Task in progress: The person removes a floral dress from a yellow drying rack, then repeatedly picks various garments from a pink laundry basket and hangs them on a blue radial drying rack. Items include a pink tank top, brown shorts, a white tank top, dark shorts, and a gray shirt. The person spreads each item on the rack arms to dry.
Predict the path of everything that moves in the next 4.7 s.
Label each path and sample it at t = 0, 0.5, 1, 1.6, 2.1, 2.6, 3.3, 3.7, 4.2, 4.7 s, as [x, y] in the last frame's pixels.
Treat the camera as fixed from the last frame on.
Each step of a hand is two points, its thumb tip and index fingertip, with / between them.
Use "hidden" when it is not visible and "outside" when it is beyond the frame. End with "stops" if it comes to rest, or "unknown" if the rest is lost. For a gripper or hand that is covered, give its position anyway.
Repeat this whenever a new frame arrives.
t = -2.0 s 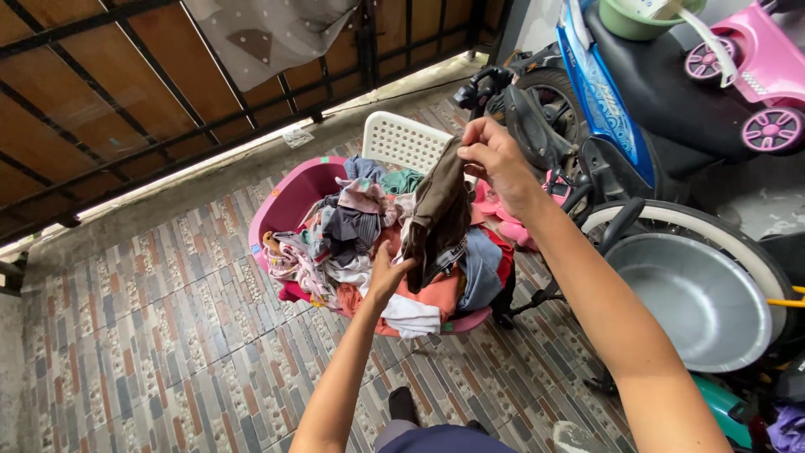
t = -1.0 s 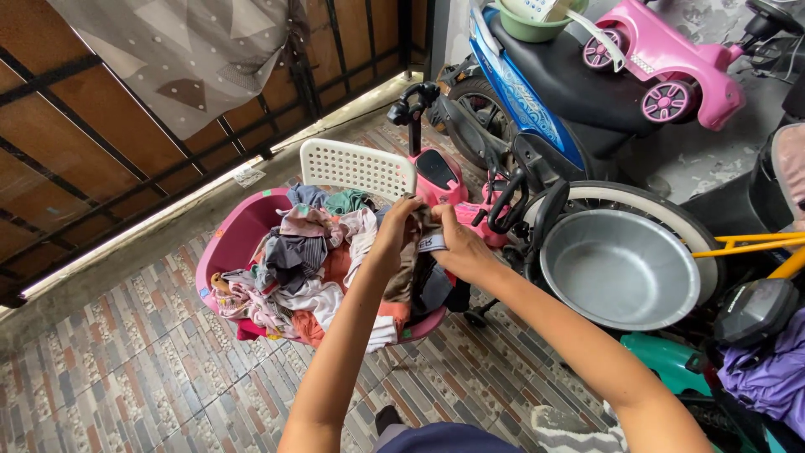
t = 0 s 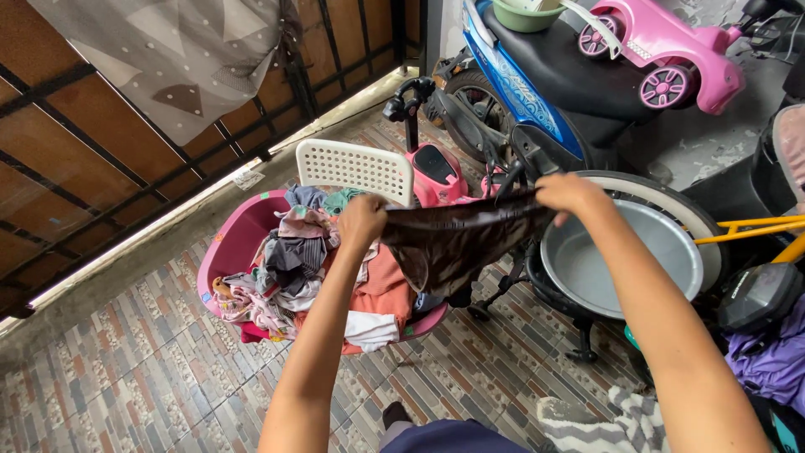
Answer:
brown underwear shorts with white waistband: [455, 242] [474, 279] [522, 238] [632, 312] [746, 331] outside outside outside hidden hidden
left hand: [379, 212]/[388, 205] [392, 244]/[391, 244] [458, 238]/[448, 234] [645, 265]/[634, 264] [791, 269]/[754, 274] outside outside outside unknown
right hand: [545, 194]/[533, 192] [540, 255]/[533, 254] [545, 216]/[540, 212] [654, 255]/[657, 243] [773, 284]/[749, 286] outside outside outside unknown

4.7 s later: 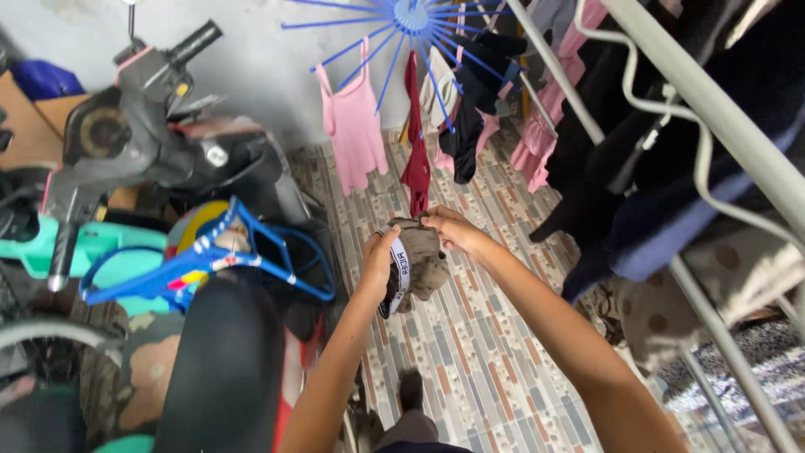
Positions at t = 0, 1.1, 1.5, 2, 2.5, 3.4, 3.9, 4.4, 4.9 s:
brown underwear shorts with white waistband: [415, 260] [329, 176] [307, 157] [283, 132] [320, 91] [337, 97] [326, 87] stops
left hand: [397, 232]/[387, 234] [294, 92]/[294, 109] [278, 64]/[263, 83] [253, 27]/[257, 33] [295, 3]/[287, 3] [314, 42]/[303, 41] [299, 59]/[292, 57] [245, 118]/[239, 118] [169, 229]/[158, 231]
right hand: [420, 220]/[421, 220] [314, 93]/[316, 100] [298, 66]/[299, 69] [275, 32]/[275, 36] [311, 1]/[311, 5] [341, 9]/outside [328, 8]/[329, 1] [254, 60]/[250, 54] [175, 173]/[169, 168]

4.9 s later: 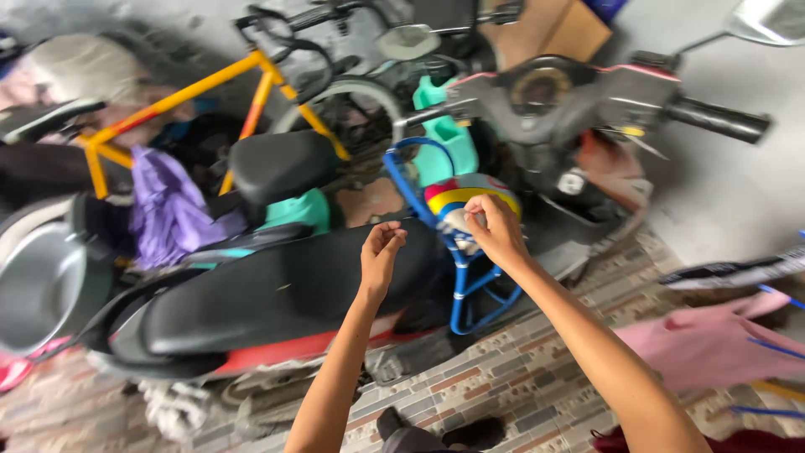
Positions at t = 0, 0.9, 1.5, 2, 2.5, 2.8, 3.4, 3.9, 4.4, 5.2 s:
left hand: [403, 235]/[402, 225] [78, 409]/[69, 403] outside outside outside outside outside outside outside outside
right hand: [467, 216]/[469, 210] [141, 317]/[137, 311] outside outside outside outside outside outside outside outside

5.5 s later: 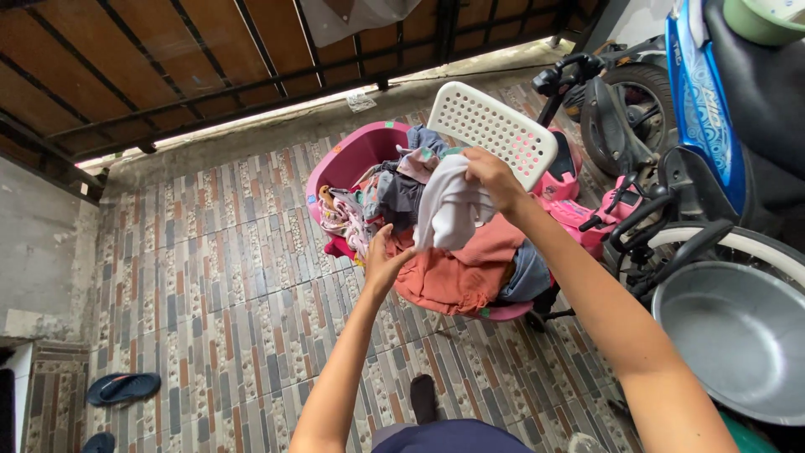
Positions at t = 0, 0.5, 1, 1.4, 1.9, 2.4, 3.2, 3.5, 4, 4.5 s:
white tank top: [450, 205] [564, 193] [578, 288] [591, 286] [601, 298] [700, 295] [712, 386] [714, 390] [802, 375] outside
left hand: [417, 254]/[393, 225] [491, 251]/[489, 254] [619, 250]/[592, 234] [642, 251]/[622, 246] [675, 286]/[641, 277] [750, 164]/[723, 150] [725, 226]/[718, 212] [758, 259]/[761, 235] outside outside
right hand: [463, 178]/[469, 183] [695, 133]/[687, 123] [613, 323]/[616, 307] [681, 299]/[680, 286] [767, 283]/[743, 290] outside outside outside outside outside

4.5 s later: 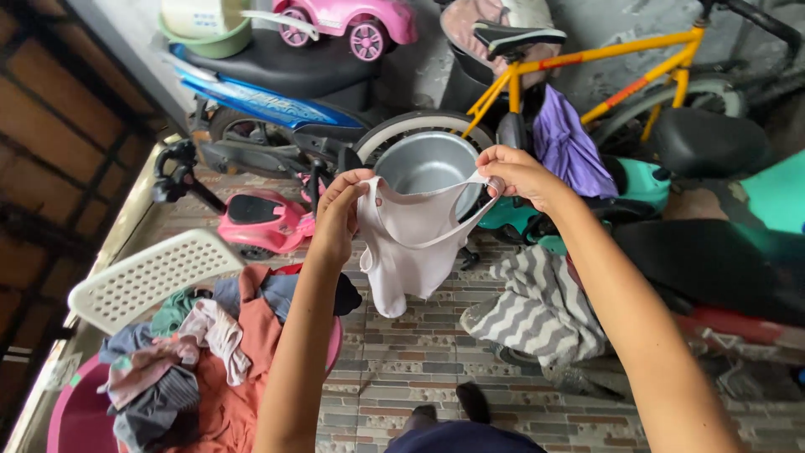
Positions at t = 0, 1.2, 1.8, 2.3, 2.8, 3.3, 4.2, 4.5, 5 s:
white tank top: [413, 245] outside outside outside outside outside outside outside outside
left hand: [368, 188]/[372, 177] outside outside outside outside outside outside outside outside
right hand: [483, 171]/[479, 164] outside outside outside outside outside outside outside outside

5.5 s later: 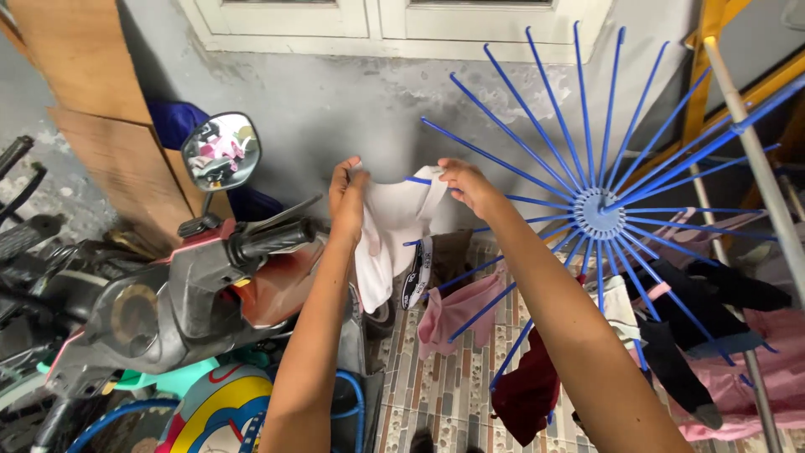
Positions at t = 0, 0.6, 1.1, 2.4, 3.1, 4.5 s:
white tank top: [390, 230] [477, 205] [450, 216] [437, 214] [437, 214] hidden
left hand: [364, 175]/[357, 160] [436, 180]/[430, 169] [407, 203]/[391, 191] [315, 288]/[311, 281] outside unknown
right hand: [439, 179]/[439, 163] [529, 190]/[529, 181] [504, 211]/[503, 201] [353, 252]/[351, 246] outside unknown

